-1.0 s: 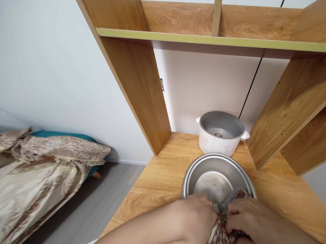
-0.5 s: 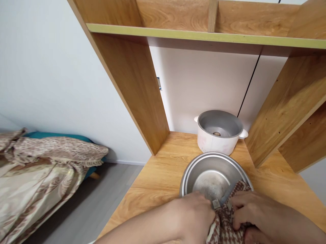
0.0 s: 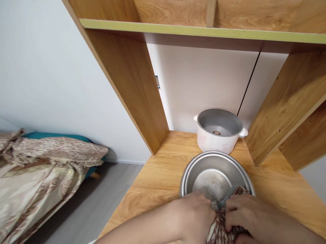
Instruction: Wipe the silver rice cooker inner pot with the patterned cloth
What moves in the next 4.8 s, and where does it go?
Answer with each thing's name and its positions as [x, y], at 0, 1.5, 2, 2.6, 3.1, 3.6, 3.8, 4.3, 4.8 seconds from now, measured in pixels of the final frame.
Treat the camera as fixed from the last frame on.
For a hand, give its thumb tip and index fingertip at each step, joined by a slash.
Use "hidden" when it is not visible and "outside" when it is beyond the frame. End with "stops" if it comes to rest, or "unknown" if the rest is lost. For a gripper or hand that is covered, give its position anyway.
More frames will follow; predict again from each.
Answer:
right hand: outside/[229, 242] outside/[224, 236] outside/[224, 236] outside/[224, 237] outside/[224, 235] outside/[225, 235] outside/[225, 236] outside/[232, 241] [244, 240]/[239, 238]

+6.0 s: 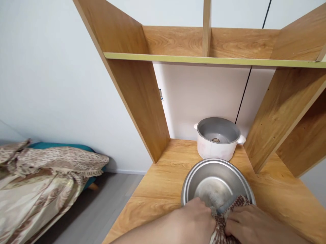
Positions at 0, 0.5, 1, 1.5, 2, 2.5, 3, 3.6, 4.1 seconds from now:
right hand: [225, 243]/[232, 242] outside outside outside/[228, 243] [247, 243]/outside outside outside outside [251, 243]/[238, 242]

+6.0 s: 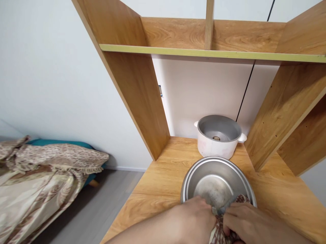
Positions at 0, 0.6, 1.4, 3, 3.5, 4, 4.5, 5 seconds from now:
brown and white patterned cloth: [225, 223] [225, 222] [232, 218] [230, 221] [226, 225] [224, 225] [225, 225] [231, 221]

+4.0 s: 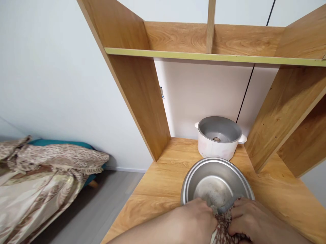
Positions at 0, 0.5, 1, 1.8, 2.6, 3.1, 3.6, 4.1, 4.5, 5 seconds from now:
brown and white patterned cloth: [225, 226] [225, 226] [231, 222] [228, 219] [220, 225] [225, 222] [231, 219] [223, 224] [222, 225] [227, 221]
left hand: outside/[200, 239] outside/[200, 239] outside/[198, 238] [208, 239]/[201, 236] [199, 241]/[196, 236] [201, 243]/[197, 236] [200, 243]/[197, 237] [204, 242]/[199, 236] [203, 240]/[199, 236] [199, 243]/[197, 235]
right hand: outside outside [246, 237]/[250, 243] [235, 231]/[242, 237] outside/[229, 243] outside [255, 229]/[247, 233] [228, 243]/[230, 242] [223, 243]/[228, 243] [247, 241]/[239, 242]

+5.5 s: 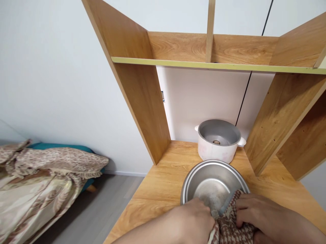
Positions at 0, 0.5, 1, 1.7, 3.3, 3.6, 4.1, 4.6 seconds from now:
brown and white patterned cloth: [230, 222] [230, 223] [222, 228] [221, 230] [228, 216] stops
right hand: [260, 236]/[245, 238] [254, 237]/outside outside [221, 239]/[225, 235] [220, 234]/[226, 238] [217, 227]/[224, 235] outside/[228, 242] [227, 239]/[234, 237]

